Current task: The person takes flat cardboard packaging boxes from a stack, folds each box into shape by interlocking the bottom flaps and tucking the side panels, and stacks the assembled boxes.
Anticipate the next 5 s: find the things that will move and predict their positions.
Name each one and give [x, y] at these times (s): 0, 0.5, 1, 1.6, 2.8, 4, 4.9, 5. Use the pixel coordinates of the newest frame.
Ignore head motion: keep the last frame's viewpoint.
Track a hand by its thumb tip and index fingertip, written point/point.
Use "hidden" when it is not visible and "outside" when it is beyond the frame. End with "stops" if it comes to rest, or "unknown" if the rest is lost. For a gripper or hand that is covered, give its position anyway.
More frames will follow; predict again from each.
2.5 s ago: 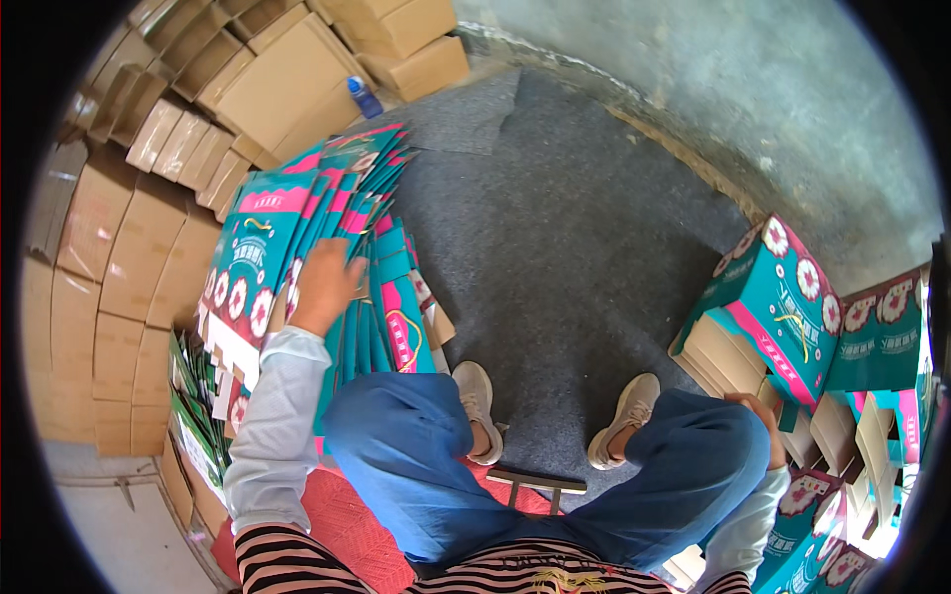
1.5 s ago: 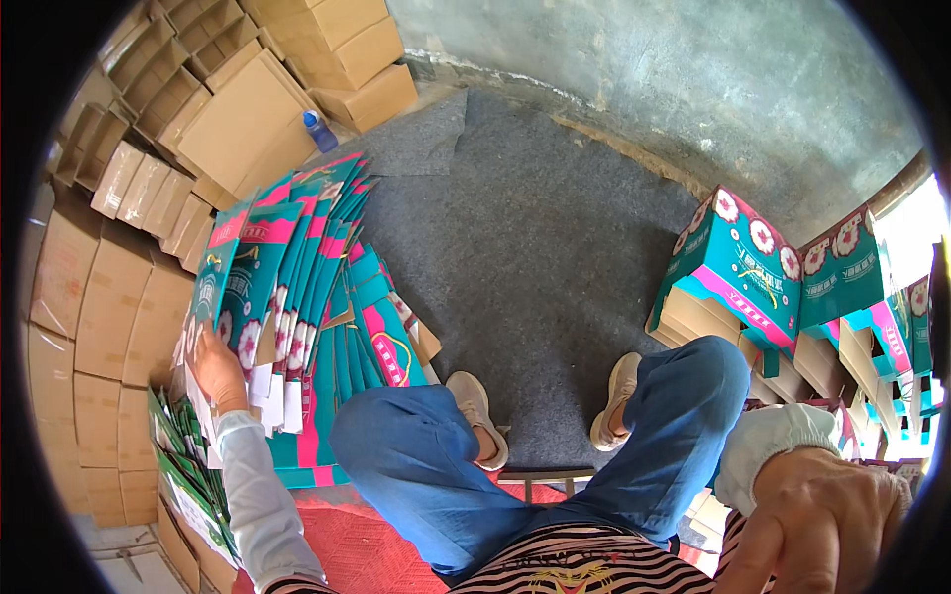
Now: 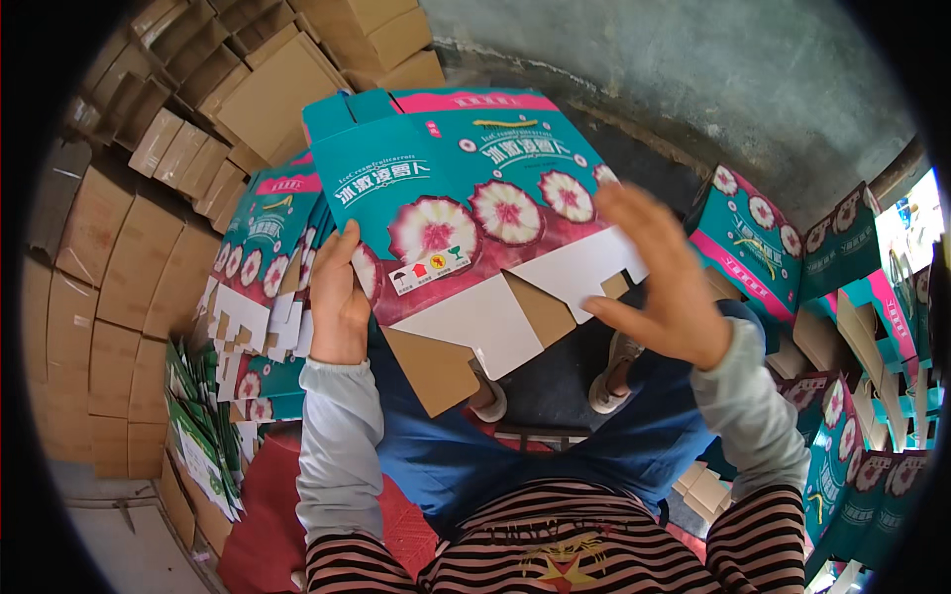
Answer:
teal and pink printed cardboard box: [468, 223] [489, 229] [528, 224] [564, 271] [559, 241] [578, 240] [565, 241] [565, 243]
left hand: [354, 214]/[367, 205] [391, 182]/[433, 186] [563, 277]/[519, 216] [488, 302]/[493, 246] [545, 285]/[533, 232] [568, 311]/[542, 265] [591, 334]/[588, 306] [580, 335]/[580, 305]
right hand: [597, 311]/[610, 203] [559, 270]/[556, 245] [561, 213]/[565, 210] [606, 179]/[619, 188] [574, 230]/[579, 214] [593, 206]/[604, 193] [605, 203]/[617, 176] [620, 209]/[635, 186]

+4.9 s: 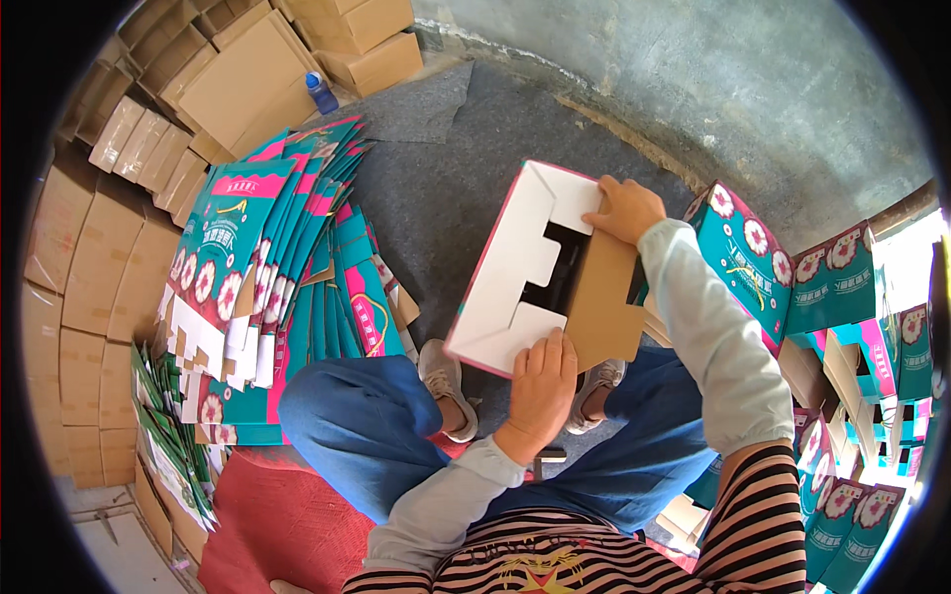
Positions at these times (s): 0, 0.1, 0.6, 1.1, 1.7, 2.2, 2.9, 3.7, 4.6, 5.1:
teal and pink printed cardboard box: [547, 270] [547, 274] [535, 279] [537, 276] [537, 276] [534, 280] [514, 231] [537, 297] [533, 298] [542, 298]
left hand: [569, 367]/[566, 337] [557, 370]/[559, 338] [521, 349]/[507, 321] [534, 347]/[520, 309] [533, 346]/[523, 313] [470, 317]/[442, 293] [417, 290]/[418, 264] [430, 306]/[443, 306] [474, 309]/[462, 308] [446, 284]/[424, 264]
right hand: [588, 216]/[604, 186] [605, 224]/[623, 198] [641, 226]/[640, 243] [592, 305]/[572, 257] [592, 307]/[575, 270] [621, 225]/[625, 213] [654, 192]/[622, 212] [623, 251]/[608, 262] [604, 254]/[604, 275] [624, 236]/[628, 236]

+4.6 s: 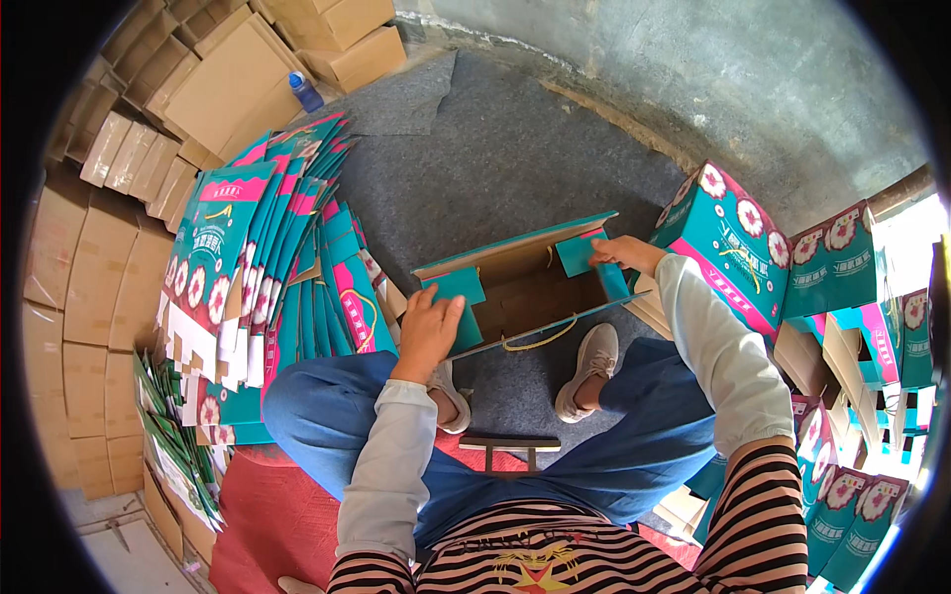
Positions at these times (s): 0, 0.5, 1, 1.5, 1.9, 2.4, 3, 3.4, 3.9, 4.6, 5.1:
left hand: [462, 299]/[451, 299] [432, 275]/[411, 256] [438, 294]/[432, 283] [445, 306]/[424, 288] [489, 310]/[425, 279] [436, 329]/[437, 315] [475, 349]/[477, 322] [475, 349]/[479, 321] [472, 350]/[476, 323] [464, 332]/[444, 308] [458, 324]/[438, 313]
right hand: [595, 241]/[596, 262] [615, 222]/[621, 221] [619, 231]/[613, 221] [619, 255]/[613, 231] [594, 269]/[583, 234] [579, 281]/[560, 234] [577, 280]/[556, 235] [579, 278]/[558, 234] [604, 275]/[617, 276] [609, 261]/[626, 255] [595, 219]/[604, 230]

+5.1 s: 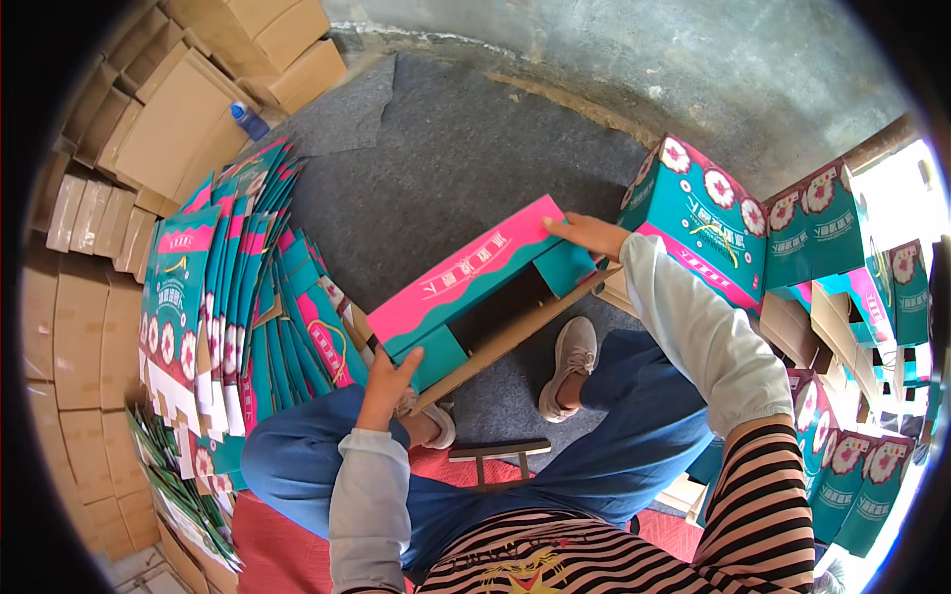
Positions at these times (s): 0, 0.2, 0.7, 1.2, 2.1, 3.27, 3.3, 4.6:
teal and pink printed cardboard box: [484, 301] [505, 251] [712, 201] [725, 198] [723, 191] [733, 193] stops
teal and pink printed cardboard box: [172, 315] [172, 315] [172, 315] [172, 315] [172, 315] [166, 308] [167, 308] [248, 289]
left hand: [422, 344]/[402, 334] [419, 296]/[390, 268] [645, 212]/[627, 147] [665, 231]/[656, 168] [671, 215]/[667, 173] [209, 304]/[183, 291] [212, 299]/[187, 287] [191, 406]/[208, 393]
right hand: [547, 215]/[562, 222] [601, 164]/[605, 156] [798, 260]/[782, 249] [786, 283]/[776, 279] [770, 281]/[766, 280] [563, 255]/[558, 242] [561, 257]/[556, 242] [359, 226]/[348, 225]

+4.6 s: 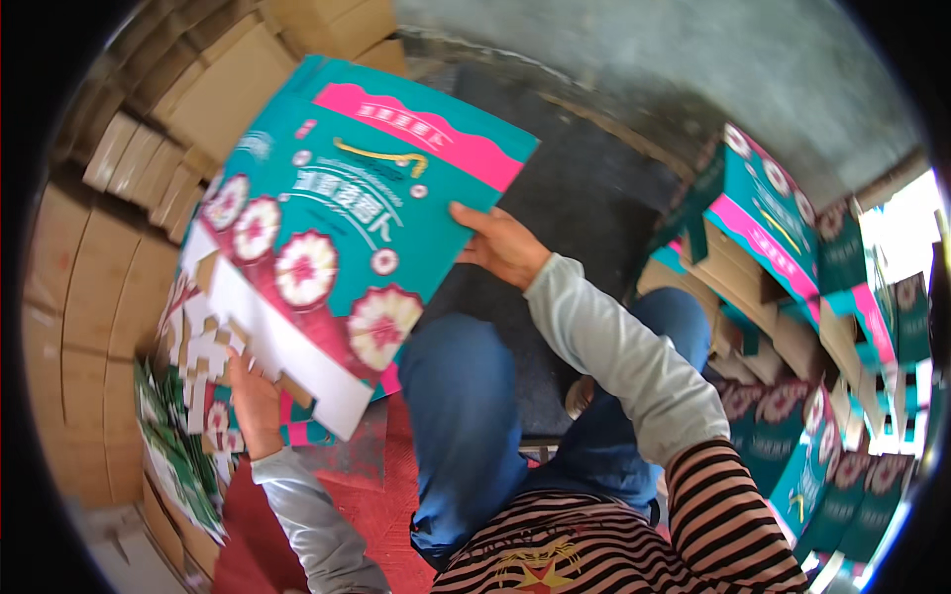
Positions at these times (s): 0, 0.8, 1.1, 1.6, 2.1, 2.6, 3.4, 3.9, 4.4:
teal and pink printed cardboard box: [339, 235] [337, 205] [340, 229] [471, 269] [532, 273] [544, 259] [516, 261] [545, 251] [527, 239]
left hand: [231, 348]/[247, 343] [205, 272]/[233, 241] [226, 261]/[256, 237] [442, 259]/[462, 256] [490, 257]/[495, 254] [365, 220]/[390, 201] [469, 228]/[444, 196] [502, 274]/[509, 215] [509, 258]/[515, 207]
right hand: [460, 198]/[441, 199] [518, 164]/[493, 162] [538, 234]/[513, 230] [542, 219]/[530, 228] [575, 212]/[584, 176] [549, 193]/[547, 185] [548, 245]/[563, 249] [569, 221]/[580, 234] [566, 234]/[591, 233]

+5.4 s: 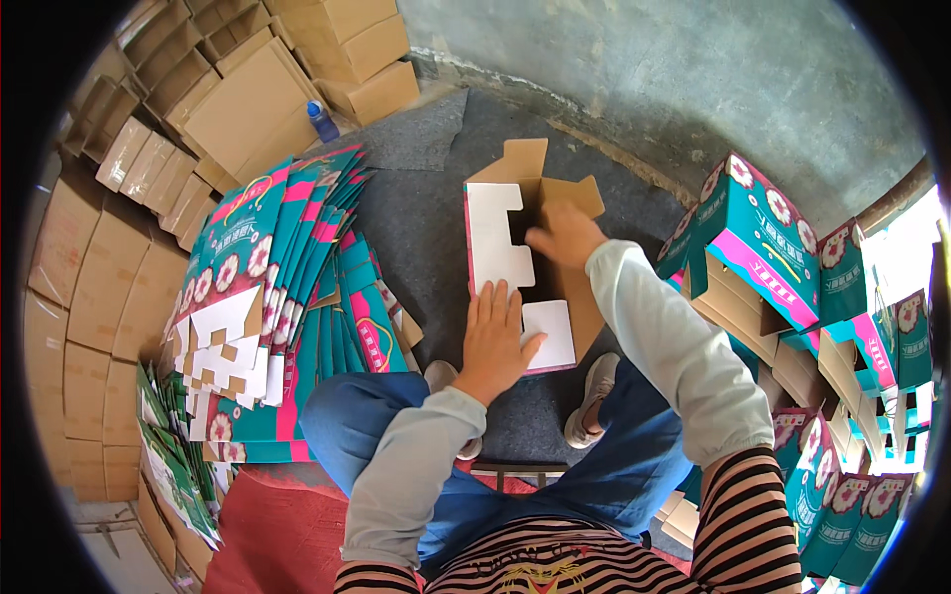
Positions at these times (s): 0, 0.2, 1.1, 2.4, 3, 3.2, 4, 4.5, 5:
teal and pink printed cardboard box: [532, 264] [529, 261] [527, 288] [523, 281] [522, 286] [529, 293] [508, 254] [513, 278] [486, 292]
left hand: [541, 331]/[517, 289] [540, 340]/[536, 306] [506, 366]/[501, 348] [513, 337]/[498, 304] [400, 289]/[433, 304] [412, 288]/[445, 289] [398, 311]/[420, 302] [417, 320]/[430, 316] [399, 343]/[414, 353]
right hand: [531, 240]/[546, 215] [542, 161]/[561, 145] [618, 260]/[614, 264] [572, 306]/[558, 272] [618, 214]/[603, 232] [623, 220]/[606, 241] [608, 233]/[596, 244] [600, 273]/[590, 276] [657, 423]/[663, 419]

